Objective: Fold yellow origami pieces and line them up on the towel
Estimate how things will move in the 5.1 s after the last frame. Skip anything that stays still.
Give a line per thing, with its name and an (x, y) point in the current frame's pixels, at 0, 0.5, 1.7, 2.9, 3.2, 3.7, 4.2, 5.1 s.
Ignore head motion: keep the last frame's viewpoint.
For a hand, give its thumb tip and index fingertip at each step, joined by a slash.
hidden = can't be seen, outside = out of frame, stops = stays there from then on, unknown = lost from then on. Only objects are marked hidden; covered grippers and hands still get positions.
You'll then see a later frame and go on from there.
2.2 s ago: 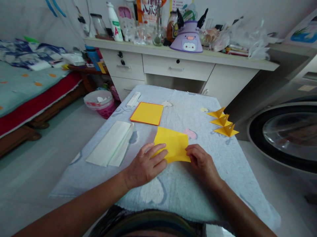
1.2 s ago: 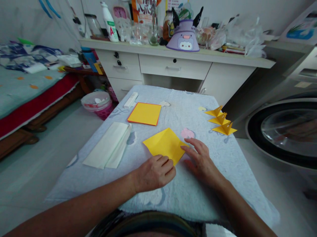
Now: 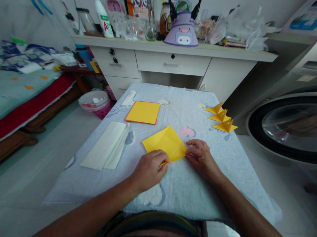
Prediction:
left hand: (167, 163)/(167, 165) (169, 168)/(169, 171) (159, 152)/(160, 155) (158, 151)/(158, 147) (156, 154)/(156, 151) (157, 157)/(159, 161) (156, 155)/(162, 155) (166, 170)/(165, 154)

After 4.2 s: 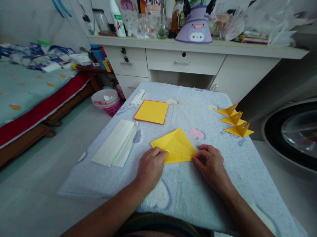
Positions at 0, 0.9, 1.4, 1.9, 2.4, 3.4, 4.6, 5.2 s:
left hand: (164, 156)/(169, 156) (173, 172)/(172, 155) (177, 180)/(177, 157) (180, 185)/(178, 159) (180, 184)/(178, 159) (184, 187)/(187, 162) (185, 186)/(185, 161) (186, 187)/(188, 163)
right hand: (195, 157)/(195, 159) (195, 158)/(195, 159) (195, 158)/(195, 159) (195, 157)/(195, 159) (195, 157)/(195, 159) (201, 161)/(201, 155) (202, 158)/(199, 159) (191, 158)/(200, 151)

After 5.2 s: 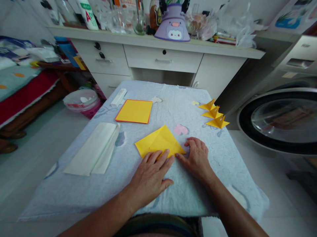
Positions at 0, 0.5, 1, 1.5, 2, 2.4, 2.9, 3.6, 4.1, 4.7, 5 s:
left hand: (173, 182)/(174, 159) (174, 181)/(174, 159) (173, 181)/(174, 159) (174, 181)/(174, 159) (170, 180)/(169, 159) (156, 183)/(160, 161) (144, 186)/(149, 165) (142, 184)/(147, 166) (139, 176)/(142, 162) (139, 155)/(152, 146) (141, 151)/(145, 151)
right hand: (177, 154)/(184, 146) (183, 151)/(186, 145) (190, 151)/(188, 142) (185, 151)/(185, 136) (174, 168)/(168, 158) (167, 178)/(165, 160) (155, 189)/(157, 160) (184, 179)/(183, 157) (185, 155)/(182, 152) (168, 156)/(160, 150) (179, 158)/(170, 153)

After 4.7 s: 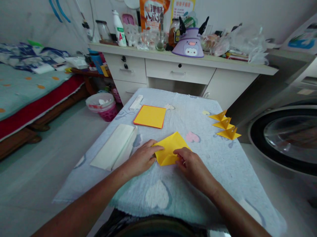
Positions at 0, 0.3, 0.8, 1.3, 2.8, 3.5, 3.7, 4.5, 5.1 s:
creased yellow origami paper: (171, 149) (171, 145) (171, 149) (175, 147) stops
left hand: (153, 157)/(165, 150) (156, 153)/(160, 154) (172, 165)/(174, 167) (180, 167)/(178, 168) (173, 164)/(174, 167) (173, 157)/(172, 159) (175, 160)/(174, 162) (170, 151)/(169, 154) (168, 151)/(168, 153)
right hand: (180, 161)/(172, 155) (191, 164)/(182, 158) (192, 163)/(189, 156) (195, 157)/(193, 155) (192, 164)/(190, 165) (195, 162)/(194, 162) stops

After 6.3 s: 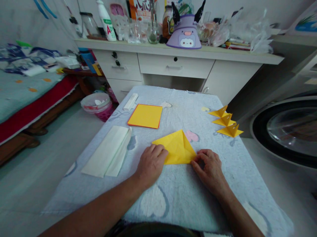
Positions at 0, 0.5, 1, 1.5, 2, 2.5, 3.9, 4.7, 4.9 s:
left hand: (165, 157)/(166, 158) (178, 184)/(186, 177) (179, 181)/(183, 169) (179, 180)/(181, 163) (179, 180)/(179, 162) (179, 180)/(179, 162) (179, 180)/(181, 162) stops

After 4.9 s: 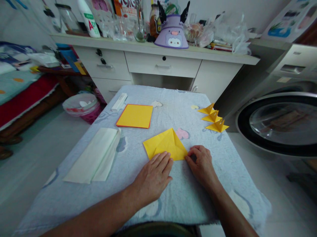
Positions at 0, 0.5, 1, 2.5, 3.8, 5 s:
left hand: (171, 177)/(173, 162) (174, 185)/(177, 164) (175, 185)/(175, 162) (180, 184)/(178, 160) stops
right hand: (188, 156)/(187, 157) (191, 158)/(188, 157) (189, 156)/(187, 157) (191, 158)/(188, 156) (185, 157)/(190, 152) (191, 154)/(191, 151)

